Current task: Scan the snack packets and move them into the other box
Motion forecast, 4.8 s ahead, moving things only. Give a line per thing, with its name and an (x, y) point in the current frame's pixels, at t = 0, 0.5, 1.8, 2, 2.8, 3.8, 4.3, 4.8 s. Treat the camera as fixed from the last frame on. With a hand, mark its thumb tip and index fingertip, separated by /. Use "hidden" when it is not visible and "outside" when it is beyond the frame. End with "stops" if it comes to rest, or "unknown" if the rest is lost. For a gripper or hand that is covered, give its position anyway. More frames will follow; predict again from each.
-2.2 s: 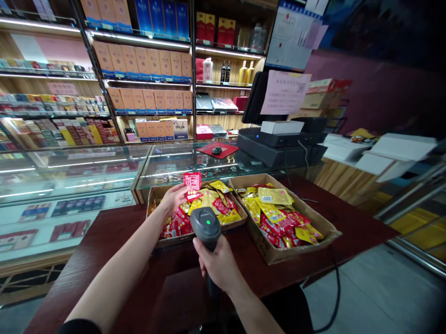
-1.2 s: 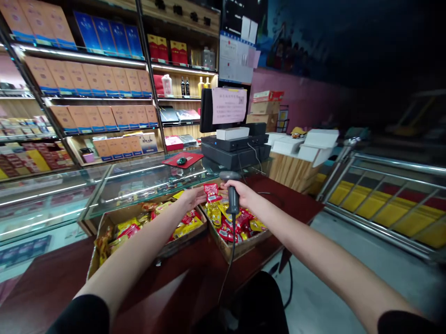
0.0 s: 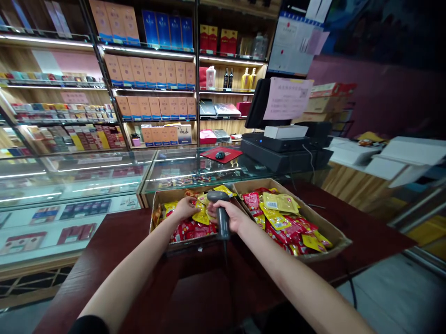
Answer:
gray handheld barcode scanner: (221, 211) (219, 207) (213, 256) (214, 255) (226, 237) (290, 196) (255, 201) (223, 206)
small yellow snack packet: (201, 214) (192, 207) (199, 200) (199, 200) (200, 198) (259, 198) stops
large tan-yellow snack packet: hidden hidden (215, 207) (215, 207) (215, 207) (215, 207) (215, 207) (205, 207)
left hand: (200, 211)/(198, 203) (195, 200)/(193, 193) (198, 201)/(199, 200) (198, 202)/(199, 201) (199, 202)/(200, 200) (252, 185)/(248, 186) (196, 192)/(194, 193) (207, 204)/(204, 205)
right hand: (214, 207)/(211, 205) (212, 204)/(209, 200) (200, 256)/(204, 263) (201, 254)/(205, 264) (214, 234)/(214, 228) (284, 189)/(282, 190) unknown

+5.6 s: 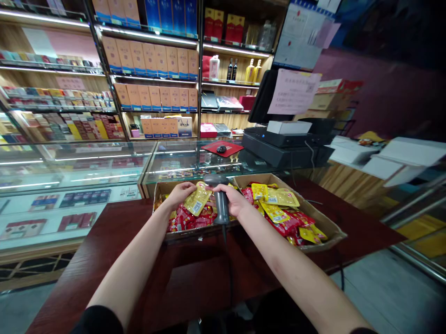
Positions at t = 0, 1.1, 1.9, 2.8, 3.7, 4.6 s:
gray handheld barcode scanner: (220, 198) (216, 238) (213, 239) (317, 217) (256, 217) (238, 204)
large tan-yellow snack packet: (198, 199) (209, 193) (207, 192) (276, 206) (296, 239) (296, 239)
large tan-yellow snack packet: hidden hidden hidden hidden (219, 200) (209, 197)
left hand: (198, 188)/(196, 190) (200, 189)/(198, 187) (200, 190)/(199, 186) (266, 201)/(262, 199) (213, 193)/(209, 192) (207, 190)/(205, 191)
right hand: (213, 191)/(209, 187) (204, 240)/(206, 244) (202, 241)/(204, 248) (308, 211)/(307, 202) (248, 215)/(245, 207) (229, 203)/(228, 196)

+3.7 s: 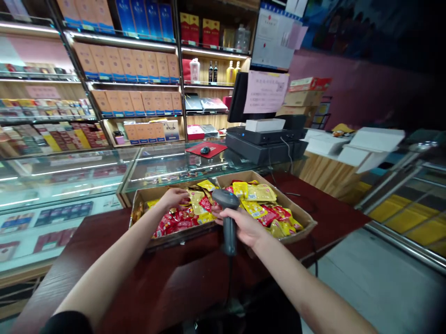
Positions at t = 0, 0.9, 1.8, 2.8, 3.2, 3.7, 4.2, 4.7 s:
gray handheld barcode scanner: (228, 215) (211, 205) (208, 219) (192, 245) (194, 245) (237, 204) (322, 206) (274, 204)
large tan-yellow snack packet: (199, 201) (185, 199) (185, 195) (185, 199) (185, 199) (204, 197) (284, 202) hidden
left hand: (192, 195)/(190, 195) (184, 193)/(184, 194) (179, 193)/(182, 188) (180, 195)/(183, 190) (180, 195)/(184, 190) (197, 193)/(200, 188) (276, 195)/(273, 192) (225, 187)/(224, 185)
right hand: (221, 214)/(219, 206) (203, 204)/(202, 197) (196, 223)/(196, 215) (179, 248)/(185, 256) (180, 248)/(185, 255) (230, 202)/(228, 196) (313, 201)/(310, 193) (266, 203)/(263, 194)

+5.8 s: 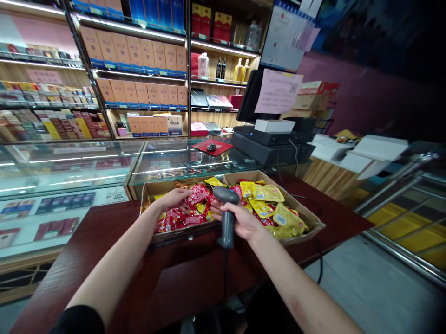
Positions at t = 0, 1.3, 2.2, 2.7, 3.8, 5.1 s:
gray handheld barcode scanner: (227, 211) (203, 237) (203, 237) (222, 222) (298, 221) (238, 219)
red snack packet: (197, 195) (193, 194) (192, 194) (197, 195) (303, 220) (303, 220)
left hand: (196, 193)/(198, 198) (190, 191)/(190, 193) (190, 191)/(190, 192) (196, 195)/(194, 195) (248, 193)/(244, 192) (193, 202)/(192, 198)
right hand: (222, 209)/(219, 200) (190, 237)/(192, 248) (191, 237)/(195, 251) (212, 222)/(212, 215) (289, 215)/(286, 206) (230, 213)/(231, 209)

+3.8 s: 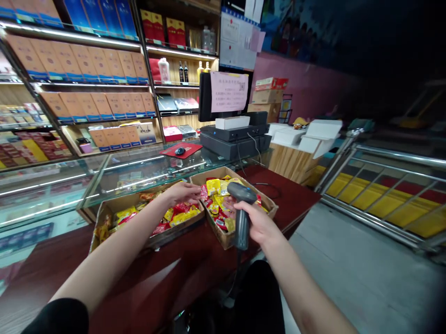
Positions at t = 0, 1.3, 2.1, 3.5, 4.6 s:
gray handheld barcode scanner: (242, 209) (192, 219) (194, 219) (182, 199) (164, 241)
red snack packet: hidden (154, 210) (157, 193) (167, 199) (162, 196)
left hand: (203, 191)/(202, 190) (154, 210)/(153, 207) (152, 194)/(151, 190) (161, 199)/(162, 196) (161, 197)/(158, 195)
right hand: (233, 206)/(232, 197) (183, 215)/(186, 210) (185, 218)/(186, 211) (174, 198)/(172, 193) (150, 243)/(156, 253)

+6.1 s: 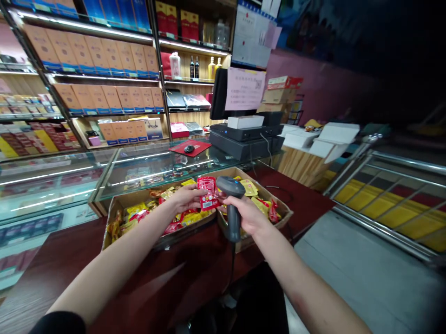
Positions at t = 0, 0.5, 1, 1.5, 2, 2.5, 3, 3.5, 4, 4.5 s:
gray handheld barcode scanner: (232, 202) (271, 204) (213, 215) (194, 219) (185, 229) (186, 239) (187, 240) (186, 240) (188, 239) (196, 230)
red snack packet: (207, 193) (234, 214) stops
shiny gold snack packet: hidden (177, 195) (177, 195) (175, 195) (168, 199) (168, 202) (169, 201) (169, 201) (169, 202) (173, 201)
left hand: (210, 192)/(206, 189) (237, 187)/(231, 187) (173, 192)/(169, 192) (175, 194)/(169, 194) (168, 200)/(163, 196) (169, 202)/(163, 196) (170, 199)/(164, 196) stops
right hand: (224, 201)/(223, 194) (261, 202)/(259, 194) (204, 213)/(204, 206) (184, 216)/(186, 210) (171, 230)/(175, 228) (171, 238)/(178, 244) (174, 239)/(181, 246) (173, 239)/(181, 249) (175, 237)/(182, 248) (184, 229)/(187, 226)

